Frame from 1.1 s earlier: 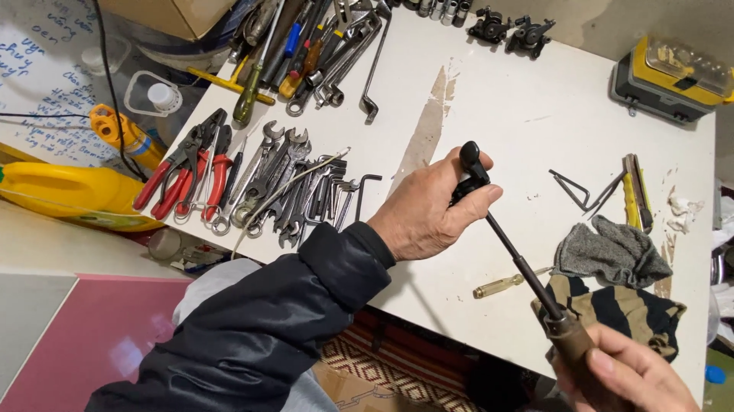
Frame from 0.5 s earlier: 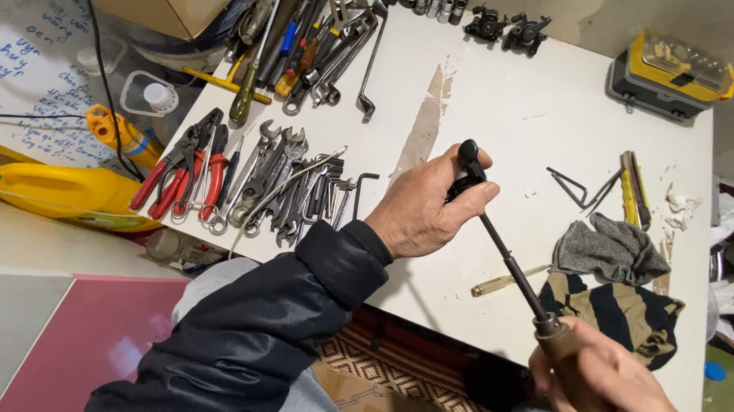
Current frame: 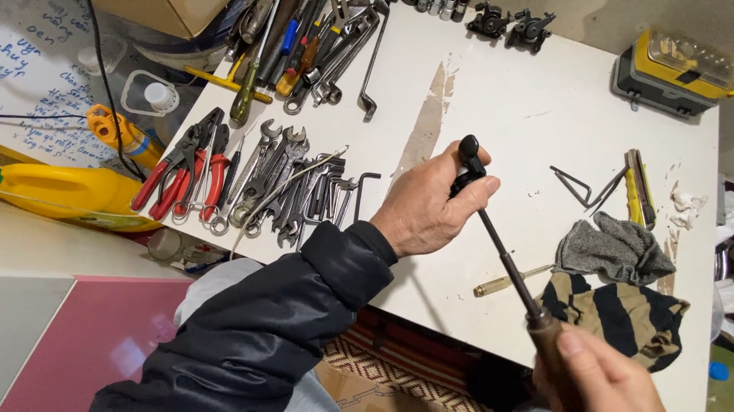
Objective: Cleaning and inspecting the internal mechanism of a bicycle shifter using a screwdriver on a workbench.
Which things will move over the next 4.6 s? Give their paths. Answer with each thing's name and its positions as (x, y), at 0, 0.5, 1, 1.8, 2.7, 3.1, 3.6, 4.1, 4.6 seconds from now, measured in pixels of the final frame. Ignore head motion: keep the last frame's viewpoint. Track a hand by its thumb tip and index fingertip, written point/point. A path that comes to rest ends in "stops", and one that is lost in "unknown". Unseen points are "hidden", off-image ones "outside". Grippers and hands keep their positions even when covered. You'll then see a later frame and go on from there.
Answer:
black bicycle shifter: (469, 172) (460, 165) (462, 163) (456, 163) (441, 166) (438, 161) (437, 169) (435, 151) (405, 156)
wooden-handled screwdriver: (534, 314) (545, 295) (540, 296) (530, 307) (514, 315) (511, 315) (504, 318) (520, 297) (544, 254)
left hand: (492, 181)/(485, 167) (484, 178)/(481, 161) (486, 177)/(485, 161) (479, 177)/(476, 160) (480, 176)/(461, 190) (478, 172)/(462, 185) (473, 181)/(455, 191) (477, 152)/(448, 168) (402, 83)/(424, 135)
right hand: (562, 337)/(547, 324) (565, 333)/(580, 295) (547, 338)/(559, 309) (544, 335)/(542, 303) (536, 345)/(521, 308) (542, 343)/(512, 314) (527, 338)/(487, 349) (546, 315)/(506, 329) (545, 276)/(554, 270)

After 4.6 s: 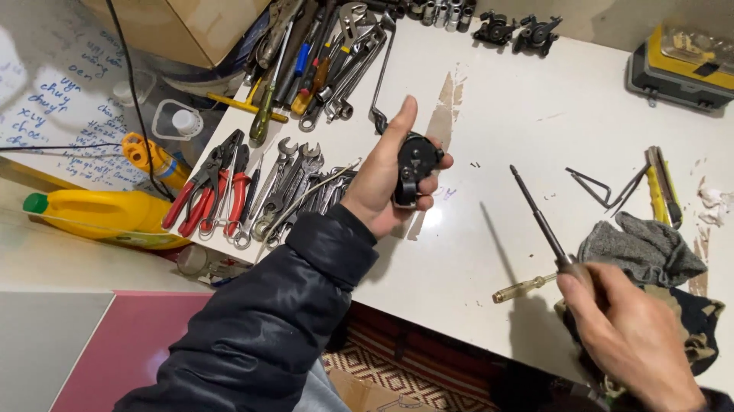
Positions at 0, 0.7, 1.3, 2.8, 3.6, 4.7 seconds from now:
black bicycle shifter: (414, 167) (427, 185) (422, 184) (430, 187) stops
wooden-handled screwdriver: (562, 257) (535, 192) (515, 168) stops
tiny black screw: (478, 164) (478, 164) (478, 164) (476, 167) hidden (447, 161)
left hand: (407, 99)/(433, 146) (425, 143)/(443, 159) (421, 141)/(432, 169) (428, 149)/(427, 168) (426, 153)/(424, 169) (453, 156)/(429, 166)
right hand: (565, 280)/(575, 274) (536, 217)/(557, 201) (483, 175)/(487, 164) (485, 175)/(485, 170) (482, 166)/(483, 172) (461, 168)/(465, 178)

